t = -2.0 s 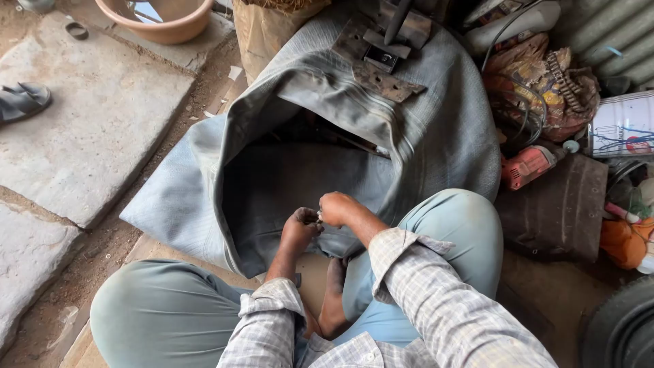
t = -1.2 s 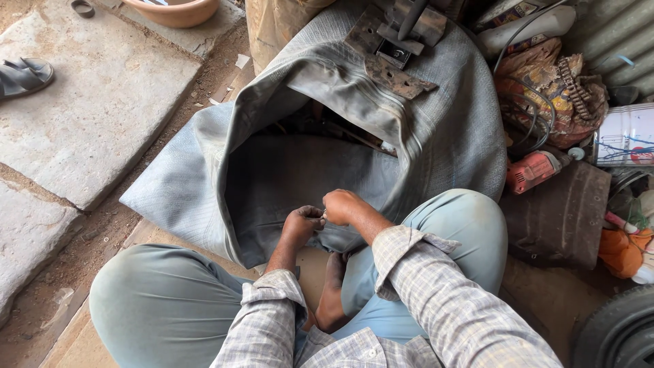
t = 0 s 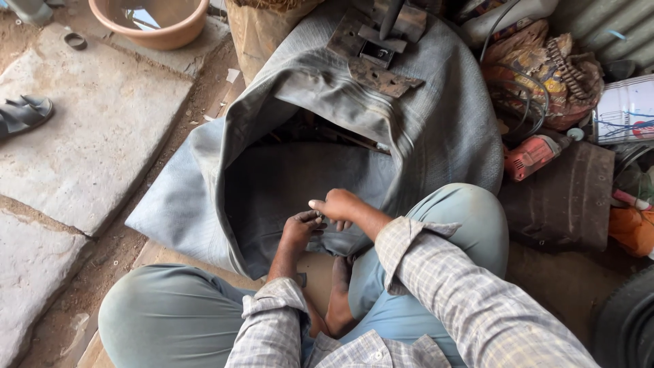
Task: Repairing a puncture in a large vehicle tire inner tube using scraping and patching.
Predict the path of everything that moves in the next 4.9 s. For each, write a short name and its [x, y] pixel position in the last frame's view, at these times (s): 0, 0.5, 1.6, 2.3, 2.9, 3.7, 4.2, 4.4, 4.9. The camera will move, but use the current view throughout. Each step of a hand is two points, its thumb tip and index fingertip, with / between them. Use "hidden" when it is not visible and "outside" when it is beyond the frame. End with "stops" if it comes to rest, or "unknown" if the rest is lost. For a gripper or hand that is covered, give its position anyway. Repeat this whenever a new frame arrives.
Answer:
large grey rubber inner tube: [342, 169] [326, 162] [331, 165] [330, 162] stops
right hand: [312, 202]/[330, 215] [306, 203]/[316, 223] [316, 222]/[325, 218] [326, 221]/[327, 222] [303, 217]/[325, 224] [316, 214]/[321, 226] [312, 220]/[324, 229] [312, 223]/[327, 227] [314, 226]/[320, 222]

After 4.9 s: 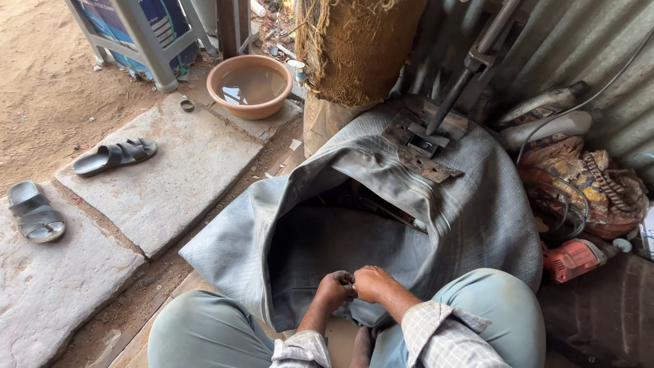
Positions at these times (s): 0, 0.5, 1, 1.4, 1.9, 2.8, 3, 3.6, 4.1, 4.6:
large grey rubber inner tube: [376, 229] [376, 230] [377, 230] [376, 231] [377, 230] [391, 238] [391, 237] [388, 236] stops
right hand: [355, 288]/[361, 286] [357, 284]/[357, 282] [361, 284]/[360, 281] [356, 285]/[355, 283] [350, 271]/[363, 277] [355, 273]/[358, 270] [361, 271]/[362, 272] [357, 270]/[370, 284] [356, 275]/[366, 278] [352, 276]/[360, 274]

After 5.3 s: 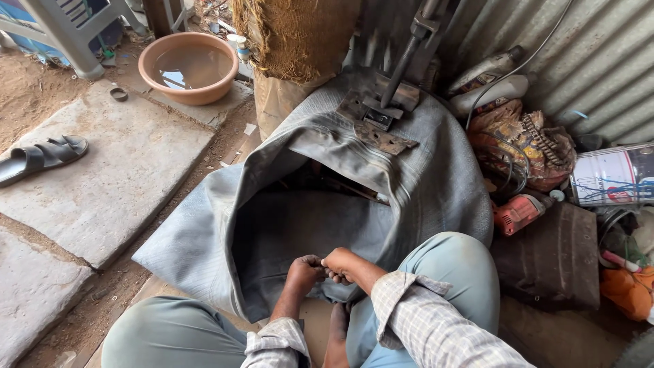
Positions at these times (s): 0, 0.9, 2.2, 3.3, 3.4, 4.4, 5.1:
large grey rubber inner tube: [340, 212] [344, 211] [340, 215] [346, 211] [346, 206] [354, 218] [354, 218]
left hand: [327, 267]/[326, 265] [327, 264]/[326, 262] [330, 268]/[327, 264] [320, 248]/[320, 254] [330, 250]/[331, 256] [342, 312]/[340, 319] [328, 254]/[327, 257]
right hand: [322, 260]/[328, 270] [320, 255]/[332, 272] [326, 236]/[334, 244] [525, 190]/[533, 196] [539, 243]/[536, 254] outside outside

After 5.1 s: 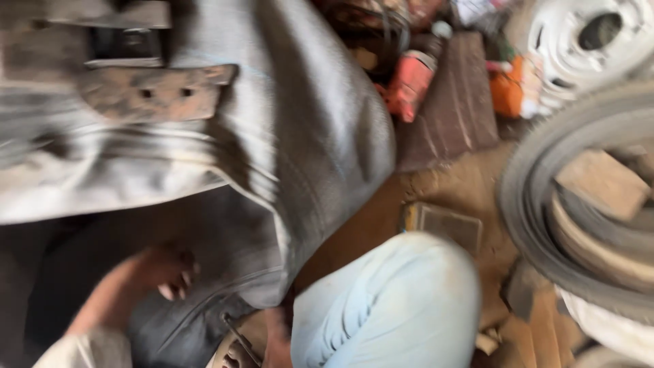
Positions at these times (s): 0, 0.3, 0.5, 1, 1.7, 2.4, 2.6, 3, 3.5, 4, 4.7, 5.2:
large grey rubber inner tube: [204, 220] [204, 220] [204, 220] [204, 220] [204, 220] [201, 269] [197, 307] [187, 317] [183, 313] [185, 309] [179, 302] [179, 307]
left hand: [194, 268]/[196, 272] [167, 253]/[169, 264] [169, 241]/[179, 254] [76, 297]/[67, 302] [197, 319]/[192, 317] [249, 328]/[253, 338] [252, 333]/[257, 344] [251, 340]/[254, 349] [249, 347]/[255, 350] [229, 347]/[176, 340] [228, 336]/[178, 334] [223, 333]/[157, 343]

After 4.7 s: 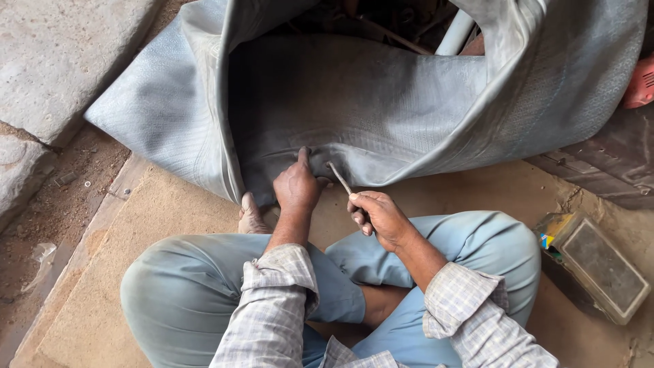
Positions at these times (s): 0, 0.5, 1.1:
large grey rubber inner tube: [363, 87] [367, 87] [405, 90]
left hand: [328, 184]/[303, 150] [328, 178]/[293, 138] [325, 182]/[298, 172]
right hand: [354, 196]/[352, 212] [335, 220]/[342, 229] [327, 221]/[336, 227]

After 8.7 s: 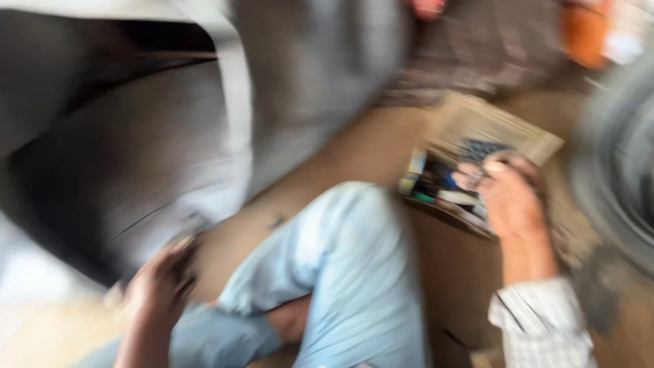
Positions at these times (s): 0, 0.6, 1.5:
large grey rubber inner tube: [179, 128] [156, 134] [149, 140]
tiny metal valve core: hidden [222, 209] [192, 219]
left hand: [172, 250]/[182, 254] [200, 216]/[214, 217] [213, 209]/[224, 220]
right hand: [485, 169]/[483, 167] [227, 215]/[220, 196] [201, 224]/[185, 204]

